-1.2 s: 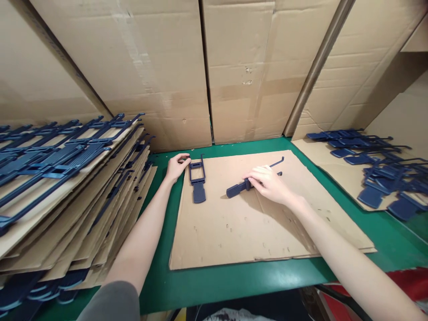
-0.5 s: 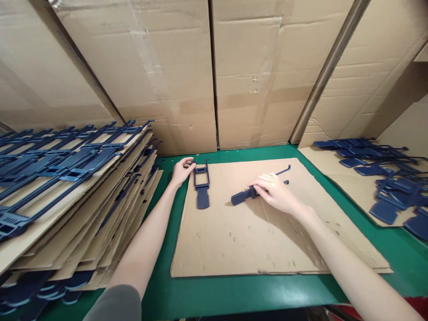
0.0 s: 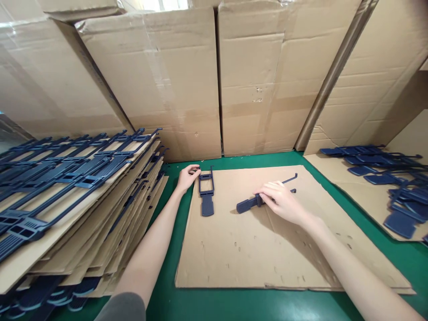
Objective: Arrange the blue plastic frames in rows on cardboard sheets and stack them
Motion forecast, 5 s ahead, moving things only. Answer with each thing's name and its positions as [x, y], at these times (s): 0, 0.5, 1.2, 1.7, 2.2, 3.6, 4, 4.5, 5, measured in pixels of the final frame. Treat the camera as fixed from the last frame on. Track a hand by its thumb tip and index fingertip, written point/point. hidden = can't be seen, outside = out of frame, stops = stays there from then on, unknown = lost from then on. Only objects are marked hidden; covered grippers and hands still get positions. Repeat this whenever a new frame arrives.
blue plastic frame with ribbed paddle: [265, 197] [266, 197] [263, 197] [257, 195] [254, 203] [224, 231] [213, 260] [212, 265] [196, 256]
left hand: [201, 171]/[199, 167] [201, 171]/[200, 167] [201, 172]/[201, 167] [202, 172]/[201, 167] [199, 175]/[199, 168] [200, 181]/[205, 178] [202, 180]/[203, 179] [199, 180]/[202, 181] [196, 179]/[200, 180]
right hand: [262, 194]/[255, 198] [263, 195]/[255, 198] [265, 196]/[256, 194] [268, 193]/[269, 188] [264, 191]/[265, 189] [222, 212]/[221, 208] [211, 234]/[209, 233] [219, 241]/[206, 235] [213, 233]/[199, 226]

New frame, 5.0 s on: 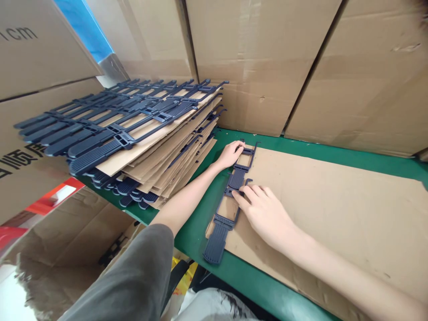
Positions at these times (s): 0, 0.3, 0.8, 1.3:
right hand: [247, 203]/[235, 191] [241, 200]/[232, 188] [237, 202]/[230, 191] [238, 201]/[230, 192]

